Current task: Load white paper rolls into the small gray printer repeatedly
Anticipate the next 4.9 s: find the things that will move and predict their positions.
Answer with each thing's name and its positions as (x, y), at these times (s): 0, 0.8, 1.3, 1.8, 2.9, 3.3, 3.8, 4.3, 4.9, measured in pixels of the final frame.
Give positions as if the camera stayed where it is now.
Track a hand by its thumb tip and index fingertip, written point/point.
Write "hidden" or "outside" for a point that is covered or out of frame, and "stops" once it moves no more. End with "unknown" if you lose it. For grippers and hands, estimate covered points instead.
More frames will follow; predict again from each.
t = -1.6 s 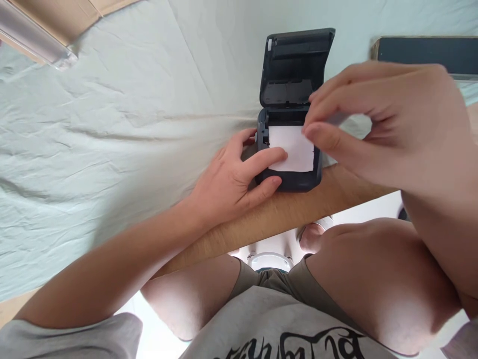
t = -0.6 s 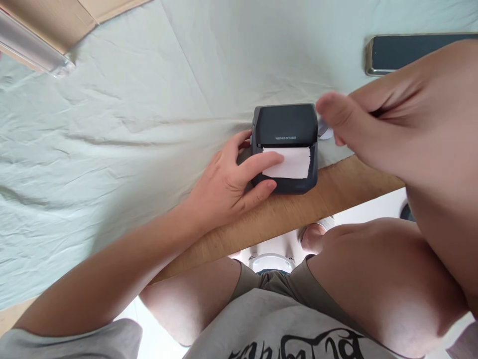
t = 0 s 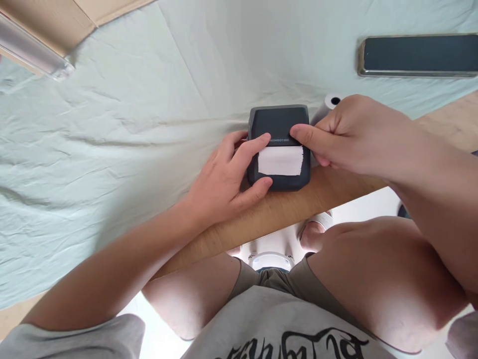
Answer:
small gray printer with hinged lid: (279, 147) (286, 141) (290, 136) (289, 135) (290, 142) (284, 144) stops
white paper roll with wide black core: (281, 160) (281, 160) (281, 160) (281, 160) (281, 160) (281, 160) (281, 160) (281, 160) (280, 144)
left hand: (267, 183)/(269, 138) (279, 180)/(276, 129) (284, 174)/(281, 127) (280, 174)/(279, 124) (266, 176)/(274, 119) (277, 179)/(281, 133) (281, 194)/(263, 135) (274, 188)/(260, 135) (276, 180)/(261, 134)
right hand: (284, 131)/(328, 161) (296, 131)/(325, 168) (305, 127)/(330, 164) (304, 126)/(333, 164) (309, 124)/(322, 164) (298, 133)/(331, 167) (293, 136)/(342, 165) (291, 147)/(333, 164) (294, 123)/(293, 113)

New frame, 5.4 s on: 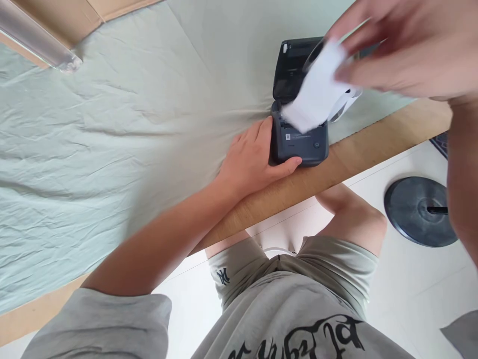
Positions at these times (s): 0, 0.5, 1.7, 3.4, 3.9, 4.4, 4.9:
white paper roll with wide black core: (346, 99) (387, 75) hidden (378, 82) stops
white paper roll with narrow core: (345, 102) (345, 102) (359, 91) (304, 138) stops
left hand: (292, 159)/(275, 122) (288, 159)/(271, 121) (291, 158)/(273, 121) (293, 158)/(294, 140) (292, 159)/(289, 116) (290, 158)/(290, 118) (290, 158)/(293, 116)

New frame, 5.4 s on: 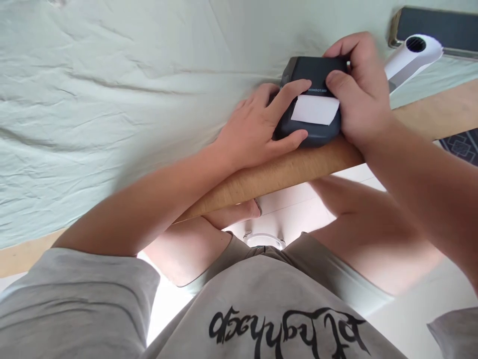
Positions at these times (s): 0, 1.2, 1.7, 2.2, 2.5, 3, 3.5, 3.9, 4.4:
small gray printer with hinged lid: (314, 102) (302, 105) (306, 92) (308, 101) (309, 103) (306, 97) (307, 94) (305, 99) (305, 102)
left hand: (295, 135)/(309, 86) (277, 148)/(295, 86) (275, 149)/(317, 49) (288, 153)/(304, 94) (301, 156)/(291, 80) (299, 152)/(283, 71) (292, 145)/(279, 78) (297, 143)/(284, 84) (299, 145)/(282, 96)
right hand: (319, 82)/(318, 61) (311, 84)/(305, 61) (323, 100)/(306, 43) (322, 98)/(305, 56) (312, 96)/(308, 65) (332, 114)/(309, 63) (333, 90)/(306, 61) (327, 80)/(304, 72) (327, 85)/(306, 67)

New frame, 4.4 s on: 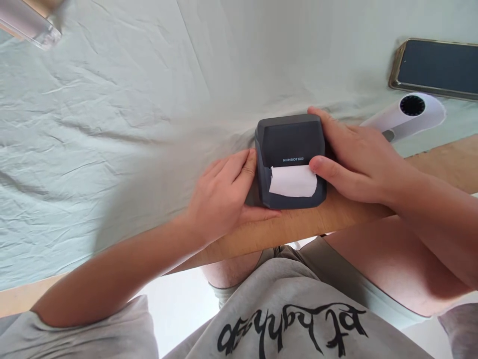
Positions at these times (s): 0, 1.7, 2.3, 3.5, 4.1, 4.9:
white paper roll with wide black core: (407, 116) (407, 116) (407, 116) hidden (295, 131) (291, 158)
white paper roll with narrow core: (293, 181) hidden (350, 121) (346, 127) stops
left hand: (281, 212)/(268, 151) (279, 208)/(261, 140) (278, 210)/(262, 141) (279, 210)/(259, 142) (281, 211)/(260, 141) (276, 207)/(284, 173)

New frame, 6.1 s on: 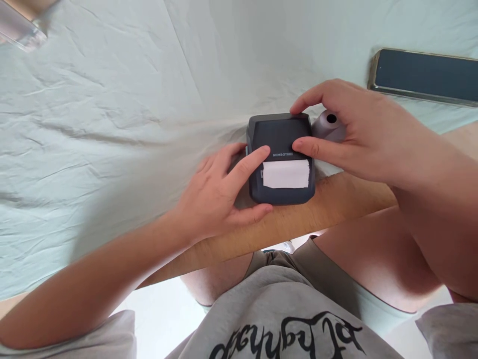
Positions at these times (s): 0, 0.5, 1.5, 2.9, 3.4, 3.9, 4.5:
white paper roll with wide black core: (286, 174) (286, 174) (286, 174) hidden (395, 89) (391, 88) (384, 86)
left hand: (269, 207)/(267, 150) (271, 216)/(255, 143) (269, 213)/(254, 136) (272, 211)/(255, 138) (269, 209)/(254, 139) (269, 210)/(255, 136) (257, 201)/(271, 160)
right hand: (288, 143)/(283, 122) (304, 144)/(293, 118) (301, 127)/(296, 104) unknown

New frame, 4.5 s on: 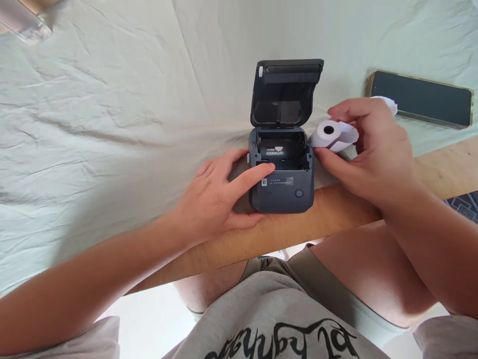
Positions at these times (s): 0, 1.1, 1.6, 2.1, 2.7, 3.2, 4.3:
white paper roll with narrow core: (331, 136) (284, 154) (285, 167) (286, 172) (287, 183) stops
left hand: (255, 206)/(271, 167) (271, 219)/(267, 153) (265, 214)/(274, 178) (263, 211)/(269, 193) (264, 214)/(269, 160) (267, 220)/(255, 149) (271, 219)/(254, 146)
right hand: (317, 150)/(317, 121) (290, 149)/(283, 154) (308, 135)/(300, 124) (301, 126)/(305, 63) (283, 158)/(271, 130) (292, 154)/(289, 118) (307, 113)/(319, 118)

